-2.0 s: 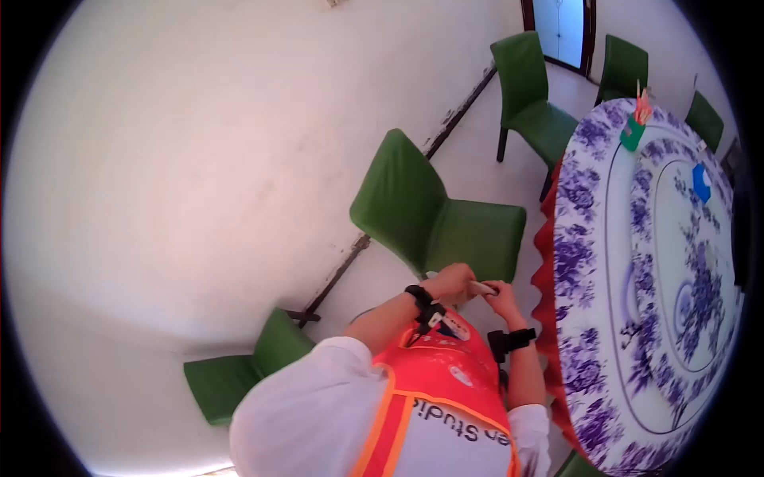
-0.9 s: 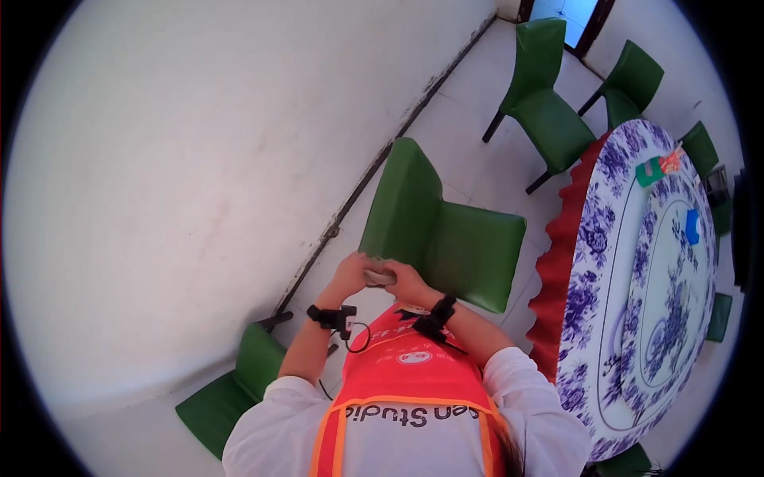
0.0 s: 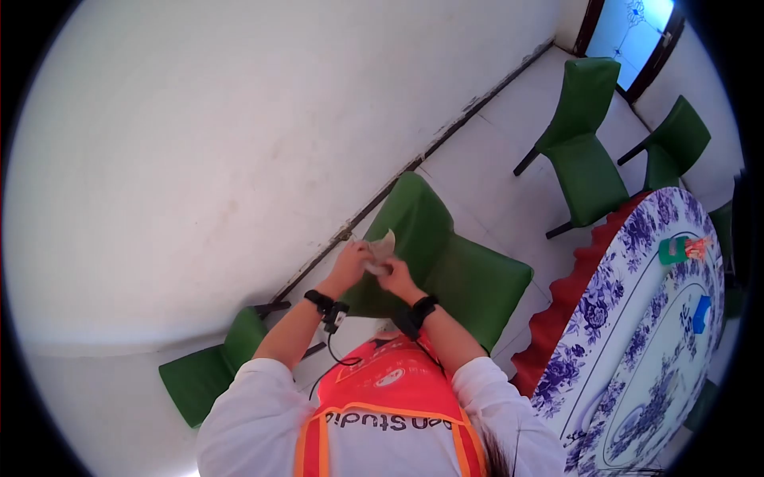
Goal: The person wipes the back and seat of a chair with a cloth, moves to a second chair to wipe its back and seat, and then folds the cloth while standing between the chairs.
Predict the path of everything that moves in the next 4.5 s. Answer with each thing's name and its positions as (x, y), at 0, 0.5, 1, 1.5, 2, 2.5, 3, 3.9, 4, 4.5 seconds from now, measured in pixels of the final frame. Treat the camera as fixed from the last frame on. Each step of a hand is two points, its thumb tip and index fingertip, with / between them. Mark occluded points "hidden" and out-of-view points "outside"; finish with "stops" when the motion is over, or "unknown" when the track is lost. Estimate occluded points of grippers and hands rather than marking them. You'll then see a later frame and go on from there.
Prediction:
beige cloth: (380, 252) (356, 308) (393, 269) (451, 188) (408, 300) (473, 226) (452, 274) (458, 255) (444, 277) (414, 329)
left hand: (363, 262)/(370, 257) (340, 316)/(347, 313) (372, 277)/(381, 269) (439, 195)/(444, 186) (402, 306)/(400, 306) (465, 227)/(464, 225) (437, 282)/(440, 274) (443, 265)/(446, 257) (430, 288)/(434, 279) (400, 334)/(408, 331)
right hand: (382, 271)/(381, 261) (352, 325)/(357, 321) (398, 287)/(398, 274) (451, 203)/(455, 191) (405, 306)/(404, 299) (482, 235)/(479, 227) (451, 287)/(449, 276) (457, 266)/(452, 259) (444, 286)/(439, 281) (422, 340)/(417, 332)

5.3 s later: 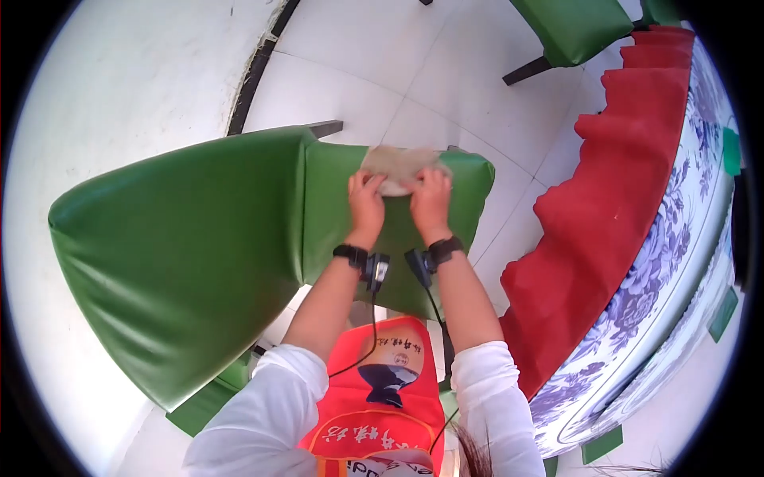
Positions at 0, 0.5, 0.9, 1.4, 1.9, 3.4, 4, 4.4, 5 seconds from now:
beige cloth: (401, 168) (444, 259) (447, 184) (426, 316) (405, 205) (385, 178) (339, 331) (219, 393) (126, 377)
left hand: (375, 192)/(384, 178) (426, 274)/(435, 267) (423, 204)/(436, 194) (407, 325)/(413, 319) (396, 225)/(402, 212) (364, 200)/(375, 186) (326, 314)/(327, 313) (205, 390)/(207, 384) (114, 373)/(109, 370)
right hand: (415, 190)/(405, 184) (451, 280)/(449, 275) (463, 210)/(458, 203) (432, 331)/(428, 327) (433, 222)/(428, 211) (419, 201)/(407, 187) (352, 327)/(353, 324) (237, 402)/(231, 395) (135, 376)/(117, 360)

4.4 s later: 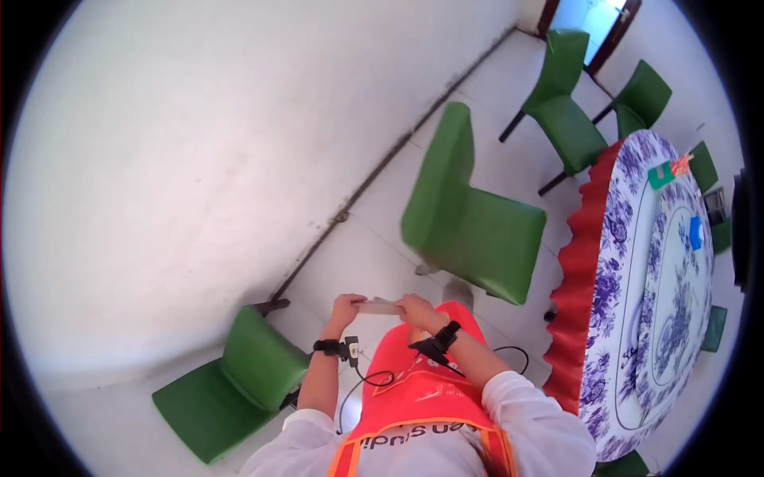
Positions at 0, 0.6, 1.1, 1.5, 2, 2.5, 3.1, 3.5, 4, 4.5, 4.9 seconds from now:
beige cloth: (380, 306) (336, 219) (354, 120) (393, 73) (486, 50) (534, 70) (542, 39) (547, 40) (579, 43) (561, 21) (575, 27)
left hand: (357, 306)/(364, 299) (305, 216)/(314, 205) (328, 106)/(335, 106) (385, 38)/(392, 43) (474, 22)/(478, 26) (535, 45)/(537, 49) (536, 30)/(541, 35) (540, 34)/(539, 35) (574, 37)/(571, 37) (557, 18)/(555, 17) (568, 25)/(572, 26)
right hand: (402, 313)/(396, 308) (369, 216)/(359, 195) (390, 111)/(393, 106) (430, 86)/(431, 88) (525, 76)/(519, 72) (543, 99)/(558, 105) (555, 50)/(568, 55) (559, 53)/(568, 50) (587, 129)/(592, 128) (573, 136)/(584, 145) (580, 32)/(585, 25)

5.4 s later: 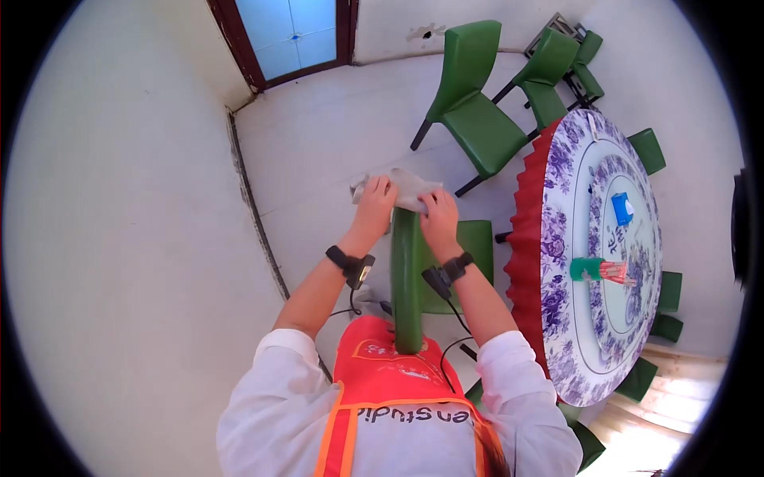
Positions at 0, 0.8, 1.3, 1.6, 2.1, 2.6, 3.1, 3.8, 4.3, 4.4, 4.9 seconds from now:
beige cloth: (405, 190) (411, 204) (405, 294) (423, 358) (507, 350) (496, 270) (447, 252) (434, 217) (433, 256) (430, 244) (426, 228)
left hand: (387, 202)/(394, 195) (391, 215)/(405, 207) (385, 313)/(401, 303) (405, 372)/(417, 362) (489, 365)/(503, 358) (477, 283)/(489, 276) (433, 262)/(435, 254) (429, 229)/(434, 219) (433, 275)/(434, 260) (429, 262)/(431, 247) (423, 240)/(422, 230)
right hand: (426, 213)/(420, 200) (420, 225)/(416, 205) (419, 309)/(421, 282) (436, 370)/(434, 343) (511, 365)/(515, 353) (508, 289)/(508, 272) (460, 259)/(454, 248) (450, 226)/(444, 217) (445, 270)/(439, 260) (442, 257)/(435, 246) (435, 242)/(430, 234)

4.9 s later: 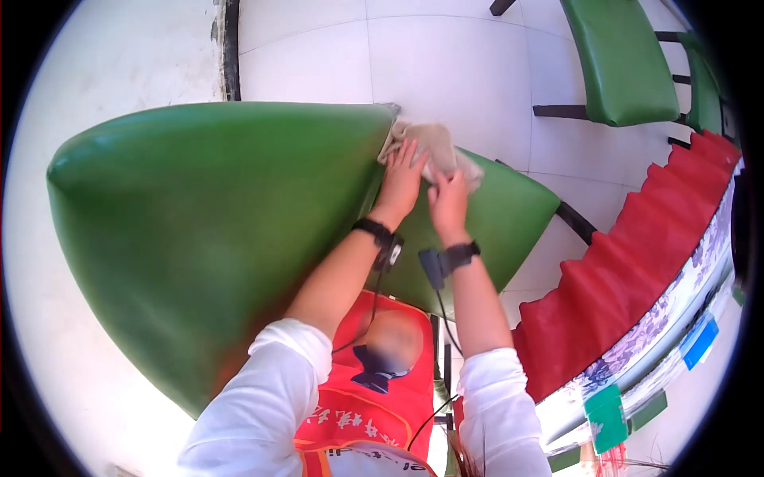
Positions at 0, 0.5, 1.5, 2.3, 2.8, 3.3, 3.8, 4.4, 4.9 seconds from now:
beige cloth: (432, 153) (427, 170) (482, 267) (471, 298) (508, 234) (437, 313) (450, 255) (435, 278) (425, 248)
left hand: (414, 173)/(424, 152) (407, 193)/(420, 170) (460, 287)/(483, 278) (451, 313)/(470, 306) (487, 258)/(508, 246) (419, 331)/(441, 321) (422, 275)/(443, 259) (412, 293)/(420, 281) (412, 264)/(412, 258)
right hand: (436, 189)/(433, 169) (433, 201)/(426, 181) (474, 295)/(483, 281) (463, 322)/(476, 308) (508, 263)/(518, 249) (445, 333)/(448, 324) (453, 276)/(456, 267) (447, 303)/(448, 292) (436, 271)/(435, 259)

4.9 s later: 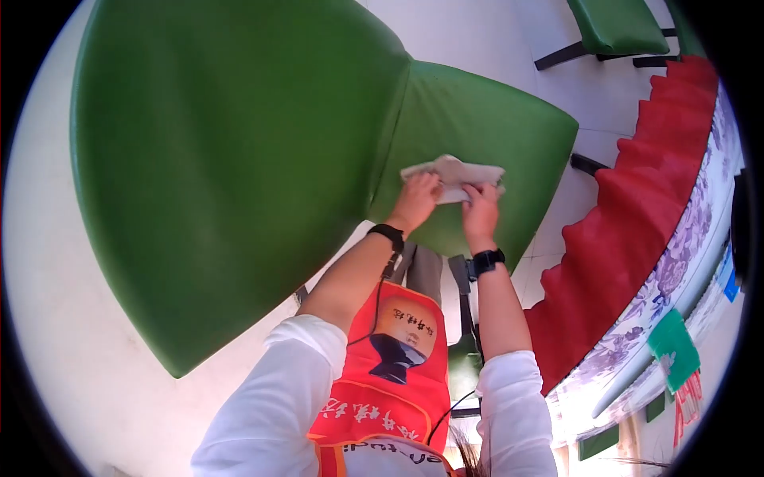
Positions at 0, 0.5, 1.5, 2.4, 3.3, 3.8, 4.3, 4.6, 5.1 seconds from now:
beige cloth: (452, 179) (389, 247) (495, 148) (375, 251) (419, 242) (348, 334) (232, 417) (189, 406) (154, 390)
left hand: (440, 199)/(440, 194) (369, 258)/(371, 255) (479, 145)/(481, 141) (366, 260)/(364, 256) (405, 241)/(404, 236) (325, 335)/(320, 328) (223, 415)/(214, 398) (163, 379)/(161, 371) (136, 358)/(138, 361)
right hand: (468, 203)/(465, 189) (395, 274)/(394, 270) (483, 177)/(491, 162) (377, 270)/(374, 263) (422, 263)/(423, 253) (363, 349)/(365, 329) (250, 435)/(222, 415) (218, 441)/(193, 425) (182, 427)/(166, 421)

